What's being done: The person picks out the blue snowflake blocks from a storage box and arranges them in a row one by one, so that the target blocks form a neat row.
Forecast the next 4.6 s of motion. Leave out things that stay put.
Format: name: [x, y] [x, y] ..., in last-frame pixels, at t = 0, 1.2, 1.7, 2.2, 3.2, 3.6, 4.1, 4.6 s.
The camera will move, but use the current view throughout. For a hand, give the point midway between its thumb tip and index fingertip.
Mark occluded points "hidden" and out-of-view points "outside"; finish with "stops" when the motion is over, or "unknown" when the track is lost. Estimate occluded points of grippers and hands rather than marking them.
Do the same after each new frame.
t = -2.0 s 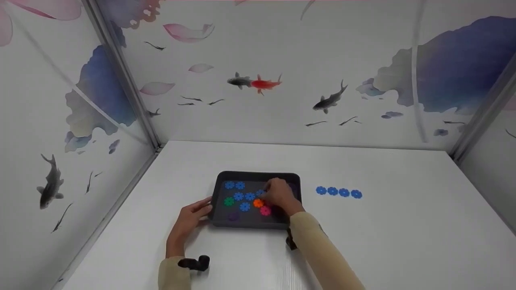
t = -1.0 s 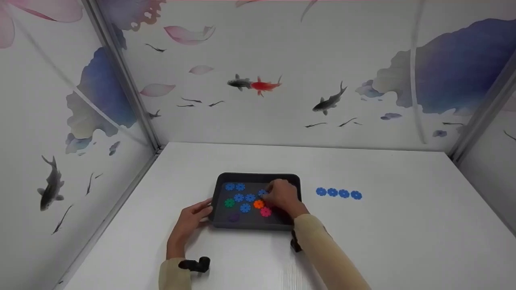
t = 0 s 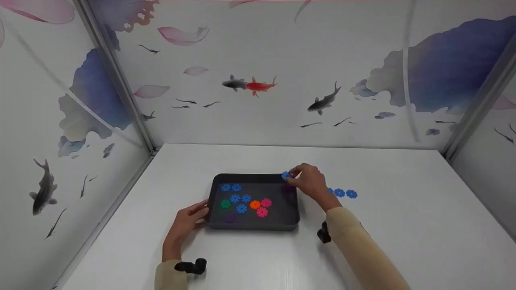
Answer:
blue snowflake block: [286, 175] [360, 184] [363, 194] stops
right hand: [291, 178] [363, 187] [366, 196] [365, 195] [307, 177] [275, 188] [253, 201] [245, 207]

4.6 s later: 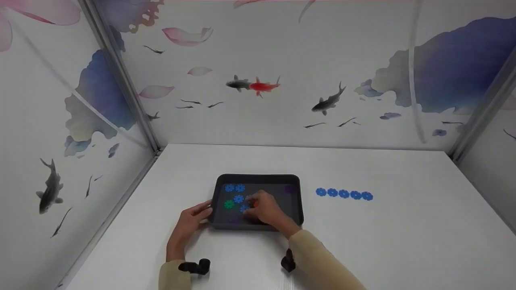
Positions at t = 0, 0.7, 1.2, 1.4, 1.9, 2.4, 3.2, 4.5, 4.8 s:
blue snowflake block: [245, 209] [244, 209] [245, 210] [245, 209] [244, 209] [245, 208] [247, 206] [306, 183] [324, 181]
right hand: [248, 207] [248, 209] [249, 210] [249, 211] [248, 210] [249, 209] [253, 207] [309, 186] [327, 185]

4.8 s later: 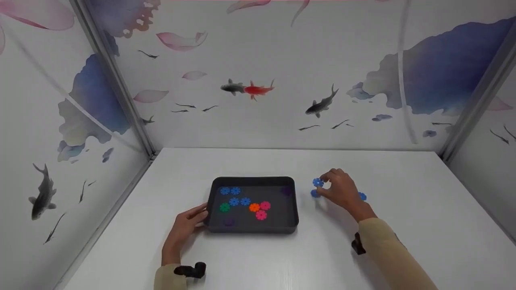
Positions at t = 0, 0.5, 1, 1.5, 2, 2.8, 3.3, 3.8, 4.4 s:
blue snowflake block: [318, 182] [347, 182] [367, 190] [373, 196] stops
right hand: [321, 186] [350, 186] [369, 192] [376, 198] [375, 198] [342, 172] [301, 169] [271, 181] [253, 192]

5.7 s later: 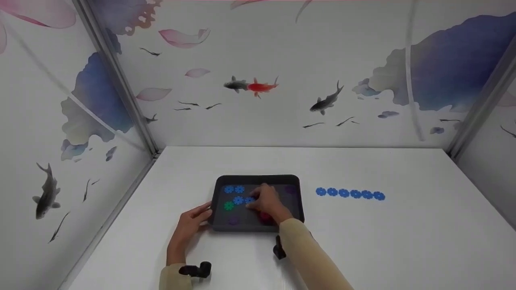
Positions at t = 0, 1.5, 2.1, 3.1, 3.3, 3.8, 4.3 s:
blue snowflake block: [250, 201] [251, 202] [251, 200] [283, 180] [290, 179] [313, 179] [339, 179]
right hand: [252, 200] [254, 202] [255, 200] [286, 180] [294, 181] [316, 181] [342, 183]

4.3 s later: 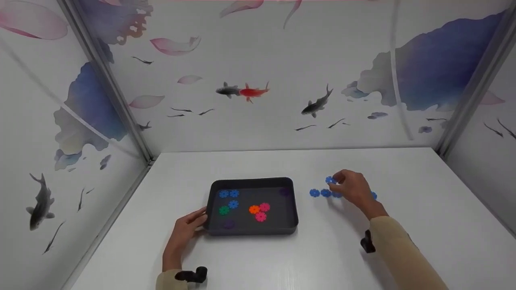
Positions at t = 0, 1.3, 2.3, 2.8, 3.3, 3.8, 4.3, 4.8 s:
blue snowflake block: [331, 180] [382, 194] stops
right hand: [334, 183] [384, 197] [383, 192] [354, 165] [307, 165] [276, 175] [254, 188] [242, 198]

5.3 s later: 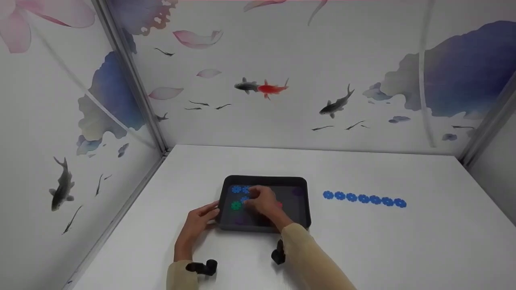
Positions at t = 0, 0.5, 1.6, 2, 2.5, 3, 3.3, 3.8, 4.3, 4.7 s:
blue snowflake block: [245, 201] [246, 200] [246, 202] [246, 201] [248, 195] [253, 191] [262, 188] [287, 185] [316, 183] [344, 180]
right hand: [251, 197] [249, 200] [250, 203] [254, 205] [252, 197] [257, 193] [267, 190] [291, 187] [318, 185] [346, 182]

